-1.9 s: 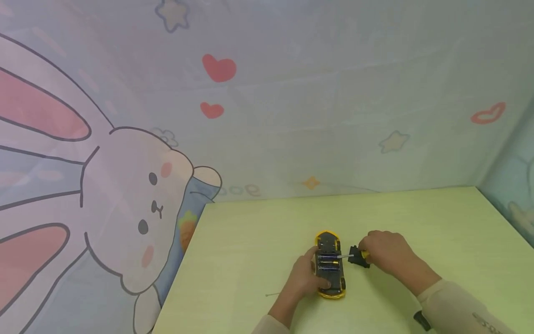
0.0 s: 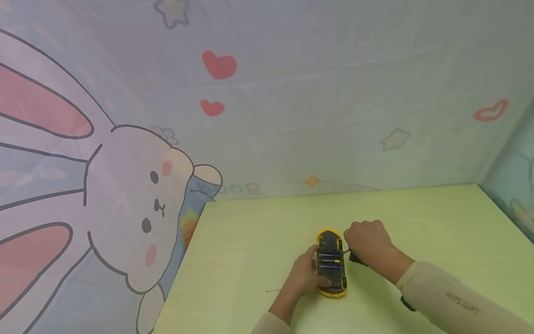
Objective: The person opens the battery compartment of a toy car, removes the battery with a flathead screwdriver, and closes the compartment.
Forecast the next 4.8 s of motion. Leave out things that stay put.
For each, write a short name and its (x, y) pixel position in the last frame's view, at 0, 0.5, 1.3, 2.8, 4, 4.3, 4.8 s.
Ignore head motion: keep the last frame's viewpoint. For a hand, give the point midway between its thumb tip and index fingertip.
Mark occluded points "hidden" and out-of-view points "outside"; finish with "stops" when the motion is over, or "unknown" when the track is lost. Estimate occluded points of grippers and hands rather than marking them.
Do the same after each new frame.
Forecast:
yellow-handled screwdriver: (349, 250) (368, 230) (377, 232) (366, 253) (380, 236) (352, 256) (368, 262)
right hand: (350, 240) (341, 241) (345, 246) (356, 251) (345, 249) (356, 249) (358, 259)

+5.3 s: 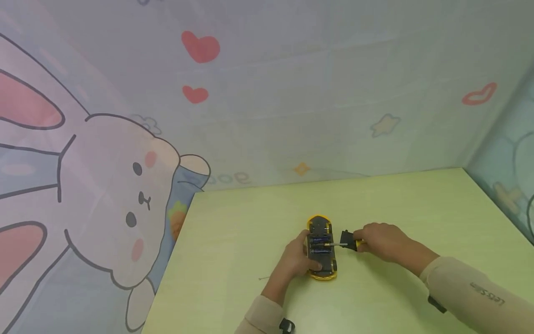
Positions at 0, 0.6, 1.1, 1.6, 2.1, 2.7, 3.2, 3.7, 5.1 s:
yellow-handled screwdriver: (358, 244) (352, 246) (341, 251) (364, 237) (370, 235) (361, 249) (356, 249) (358, 249) (382, 243)
right hand: (350, 245) (350, 245) (349, 240) (340, 241) (340, 242) (348, 249) (348, 248) (349, 247) (371, 237)

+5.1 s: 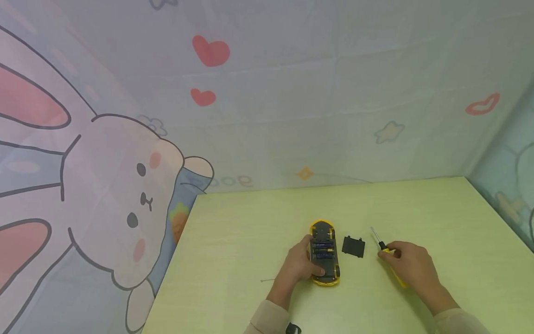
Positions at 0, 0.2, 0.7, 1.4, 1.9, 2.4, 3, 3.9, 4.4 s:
yellow-handled screwdriver: (389, 253) (393, 255) (398, 258) (413, 260) stops
right hand: (373, 246) (376, 247) (382, 248) (387, 240) (360, 239) (333, 246) (328, 251) (324, 257) (328, 256)

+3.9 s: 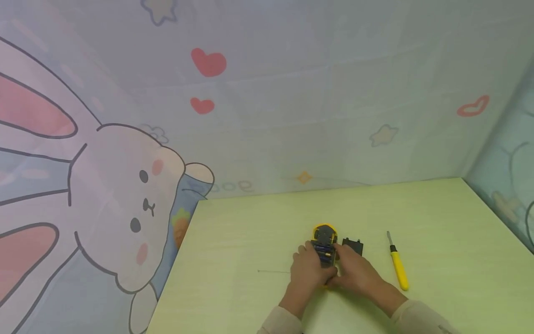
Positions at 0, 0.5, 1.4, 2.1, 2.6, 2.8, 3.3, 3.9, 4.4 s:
right hand: (323, 258) (326, 257) (324, 245) (322, 241) (322, 240) (321, 240) (318, 239) stops

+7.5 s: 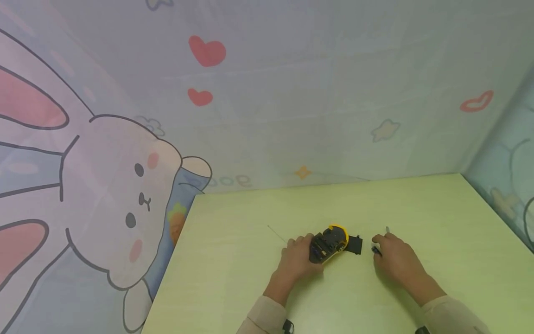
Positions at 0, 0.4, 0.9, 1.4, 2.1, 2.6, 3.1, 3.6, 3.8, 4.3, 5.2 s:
right hand: (367, 244) (366, 242) (364, 240) (336, 236) (315, 243) (314, 245) stops

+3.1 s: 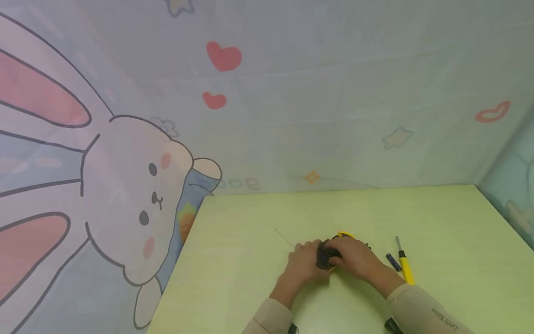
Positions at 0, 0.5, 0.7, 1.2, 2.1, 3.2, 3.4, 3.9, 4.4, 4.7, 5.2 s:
dark blue AA battery: (325, 254) (325, 254) (325, 254) (325, 254) (328, 254) (338, 250) (343, 249) (362, 250) (377, 257) (380, 263) (382, 265)
right hand: (322, 251) (323, 252) (321, 251) (323, 253) (324, 253) (331, 247) (335, 246) (351, 244) (364, 250) (369, 257) (371, 259)

